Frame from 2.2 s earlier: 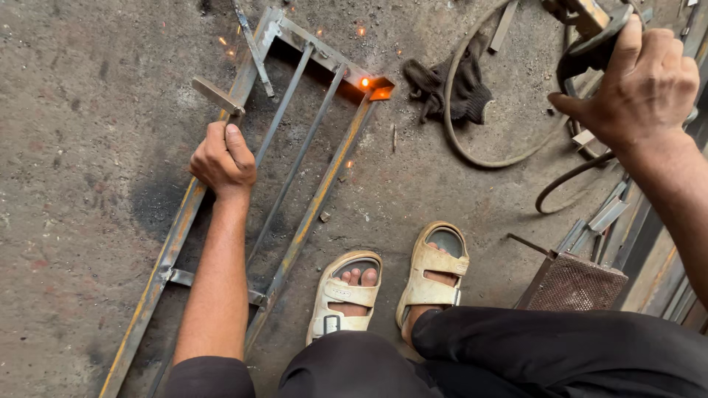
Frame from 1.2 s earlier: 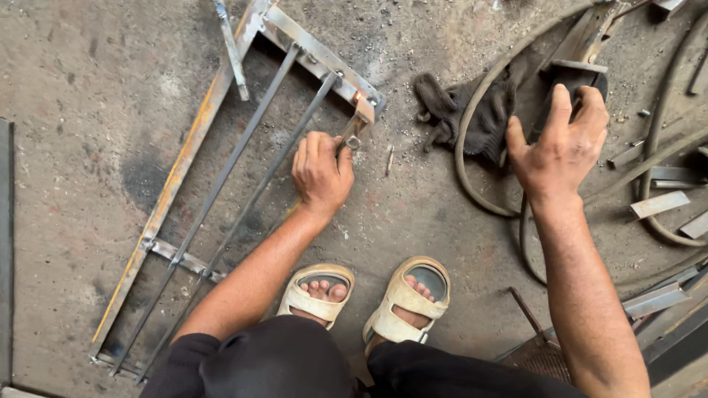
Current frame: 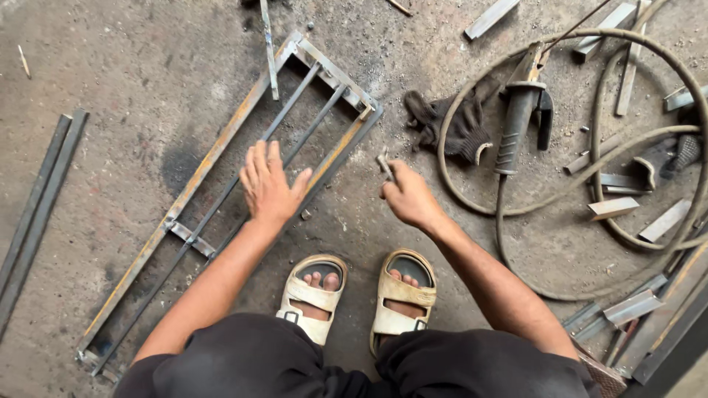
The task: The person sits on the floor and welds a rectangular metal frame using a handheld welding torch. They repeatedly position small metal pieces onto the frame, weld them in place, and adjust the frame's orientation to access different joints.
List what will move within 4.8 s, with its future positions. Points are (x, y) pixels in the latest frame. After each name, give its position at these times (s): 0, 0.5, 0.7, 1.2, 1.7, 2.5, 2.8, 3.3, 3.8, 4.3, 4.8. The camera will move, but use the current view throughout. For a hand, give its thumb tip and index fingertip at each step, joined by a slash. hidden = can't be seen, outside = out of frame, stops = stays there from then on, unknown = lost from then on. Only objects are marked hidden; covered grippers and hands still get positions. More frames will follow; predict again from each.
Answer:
L-shaped metal try square: (386, 168) (331, 171) (338, 117) (327, 214) (329, 153) (443, 15) (404, 26) (426, 65) (393, 171) (397, 171) (420, 170)
short angle iron piece: (364, 113) (364, 113) (364, 113) (364, 113) (364, 113) (364, 113) (364, 113) (364, 113) (364, 113) (340, 98) (356, 96)
rectangular metal frame with rods: (230, 201) (227, 193) (231, 184) (232, 188) (235, 190) (232, 187) (233, 187) (234, 189) (239, 184) stops
left hand: (308, 175)/(278, 144) (287, 159)/(258, 129) (288, 157)/(260, 129) (290, 159)/(262, 131) (287, 159)/(261, 130) (287, 156)/(261, 127) (288, 159)/(262, 130) (293, 156)/(260, 123) (312, 112)/(286, 93) (327, 103)/(311, 98) (349, 107)/(338, 108)
right hand: (385, 182)/(384, 167) (349, 174)/(352, 180) (355, 129)/(353, 147) (344, 209)/(353, 211) (352, 148)/(349, 156) (455, 39)/(442, 54) (425, 43)/(417, 61) (449, 78)/(442, 95) (408, 173)/(412, 179) (412, 176)/(426, 166) (370, 150)/(381, 137)

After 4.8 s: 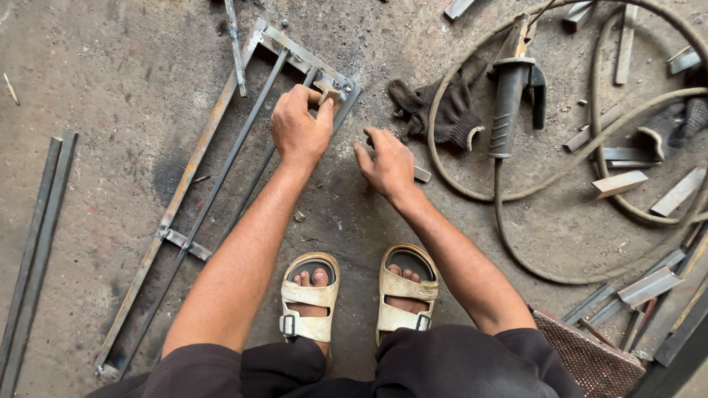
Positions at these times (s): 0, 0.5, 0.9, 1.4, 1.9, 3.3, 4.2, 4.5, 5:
welding electrode holder: (510, 91) (510, 91) (510, 91) (510, 91) (510, 91) (527, 108) (443, 140) stops
short angle iron piece: (329, 93) (333, 86) (338, 82) (340, 78) (341, 75) (336, 87) (335, 88) hidden hidden
left hand: (328, 104)/(316, 106) (334, 103)/(322, 105) (337, 100)/(326, 102) (336, 102)/(327, 104) (337, 100)/(328, 103) (333, 98)/(323, 101) (336, 93)/(325, 97) (333, 94)/(328, 90) (341, 95)/(331, 88)
right hand: (355, 146)/(366, 132) (340, 117)/(350, 110) (341, 106)/(348, 102) (341, 110)/(346, 104) (341, 112)/(346, 110) (505, 125)/(517, 116) (453, 132)/(434, 142) (451, 129)/(432, 143) (452, 125)/(434, 147)

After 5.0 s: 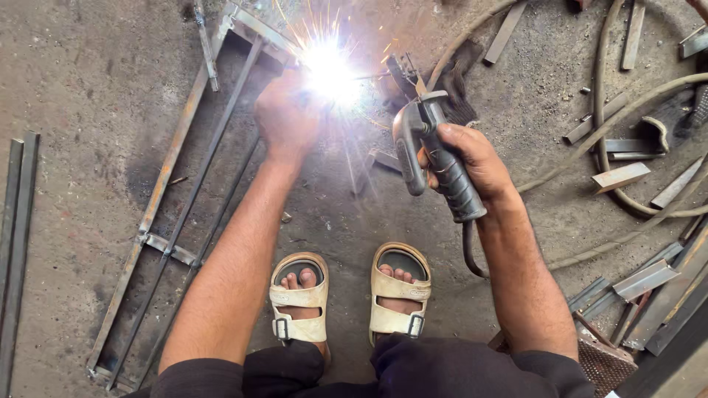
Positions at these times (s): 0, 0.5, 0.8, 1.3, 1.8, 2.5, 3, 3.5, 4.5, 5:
welding electrode holder: (434, 133) (436, 128) (435, 138) (430, 136) (480, 118) (522, 59) stops
L-shaped metal try square: (375, 159) (375, 159) (375, 159) (375, 159) (375, 159) (375, 159) (393, 203) (255, 138) (205, 82) (253, 26)
left hand: (323, 90)/(313, 82) (317, 87)/(310, 88) (320, 86)/(307, 91) (308, 88)/(305, 66) (321, 84)/(307, 89) (283, 70)/(267, 45) (295, 145)/(298, 139) (244, 128)/(283, 135) (235, 115)/(228, 84) (256, 100)/(245, 97)
right hand: (446, 124)/(426, 147) (455, 123)/(431, 137) (446, 131)/(423, 143) (439, 131)/(420, 151) (467, 126)/(468, 117) (440, 125)/(445, 123) (392, 200)/(403, 194) (266, 149)/(284, 130) (213, 69)/(226, 74) (263, 44)/(290, 59)

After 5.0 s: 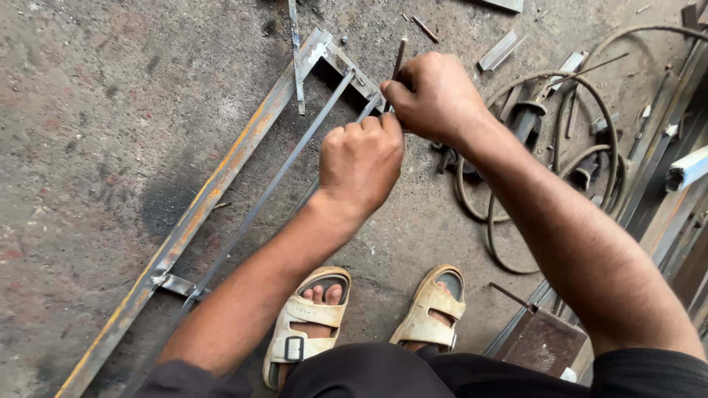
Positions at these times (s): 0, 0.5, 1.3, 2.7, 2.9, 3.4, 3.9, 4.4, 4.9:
L-shaped metal try square: (397, 69) (386, 98) (400, 110) (389, 109) (393, 107) (393, 107) (395, 104) (395, 103) (398, 84)
rectangular metal frame with rods: (243, 221) (243, 220) (249, 218) (289, 210) (289, 210) (289, 210) (289, 210) (289, 210) (275, 209)
left hand: (397, 135)/(383, 130) (282, 147)/(237, 122) (275, 151)/(241, 126) (354, 82)/(359, 81) (356, 81)/(359, 78) (364, 87)/(362, 82) (365, 88)/(367, 80) (363, 82)/(366, 79) (387, 118)/(383, 122)
right hand: (396, 85)/(409, 100) (382, 83)/(387, 90) (386, 91)/(387, 95) (343, 125)/(379, 85) (339, 126)/(374, 85) (339, 129)/(378, 84) (335, 129)/(372, 92) (349, 148)/(380, 118) (361, 187)/(374, 169)

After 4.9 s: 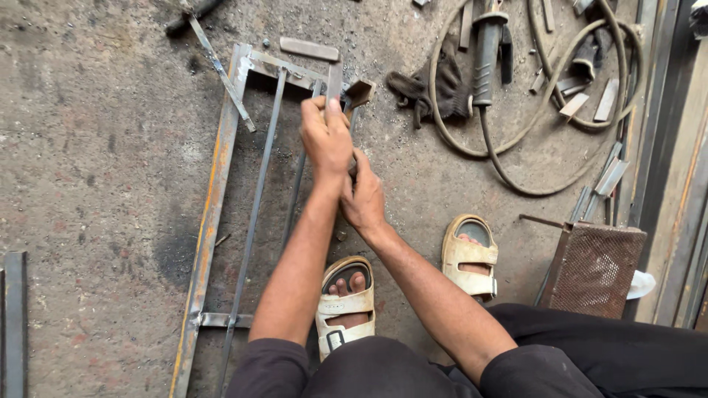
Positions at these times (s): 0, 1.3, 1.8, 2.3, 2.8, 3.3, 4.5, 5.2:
L-shaped metal try square: (327, 60) (352, 67) (311, 48) (302, 43) (318, 31) (347, 81) (352, 82) (407, 91)
rectangular metal frame with rods: (260, 224) (265, 221) (264, 221) (263, 224) (270, 226) (273, 220) (274, 218) (259, 231)
left hand: (335, 96)/(334, 101) (356, 110)/(352, 114) (324, 90)/(326, 97) (322, 84)/(325, 92) (298, 68)/(297, 67) (308, 70)/(314, 65) (312, 75)/(315, 75) (372, 121)/(369, 116)
right hand: (341, 172)/(348, 149) (328, 190)/(334, 187) (327, 188)/(332, 176) (327, 189)/(331, 175) (330, 184)/(331, 161) (328, 183)/(330, 160) (330, 185)/(331, 162) (384, 119)/(371, 112)

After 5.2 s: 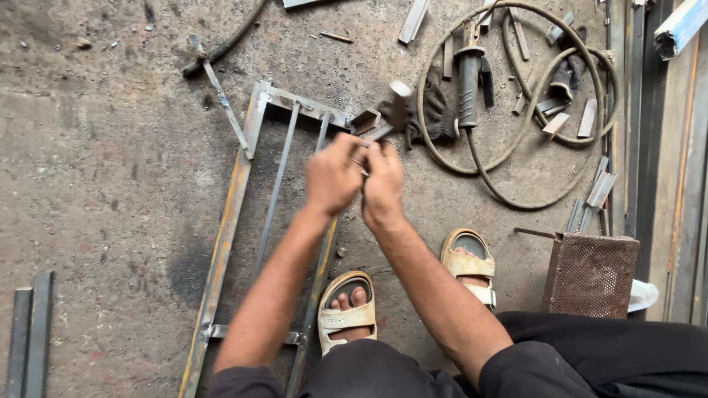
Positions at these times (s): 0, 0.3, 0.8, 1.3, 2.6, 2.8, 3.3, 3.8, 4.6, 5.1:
L-shaped metal try square: (393, 119) (418, 131) (410, 125) (410, 125) (322, 108) (331, 108) (335, 112) (336, 108) (334, 103) (336, 131)
left hand: (363, 145)/(360, 141) (379, 169)/(372, 166) (311, 183)/(315, 170) (301, 179)/(304, 169) (296, 111)/(310, 100) (307, 111)/(319, 101) (310, 111)/(322, 102) (312, 109)/(322, 102) (311, 104)/(319, 98) (342, 154)/(336, 150)
right hand: (375, 145)/(363, 139) (427, 151)/(420, 149) (424, 151)/(420, 149) (413, 147)/(409, 148) (283, 227)/(290, 190) (282, 231)/(287, 193) (281, 228)/(286, 192) (280, 229)/(286, 192) (282, 229)/(289, 194) (520, 60)/(528, 41)

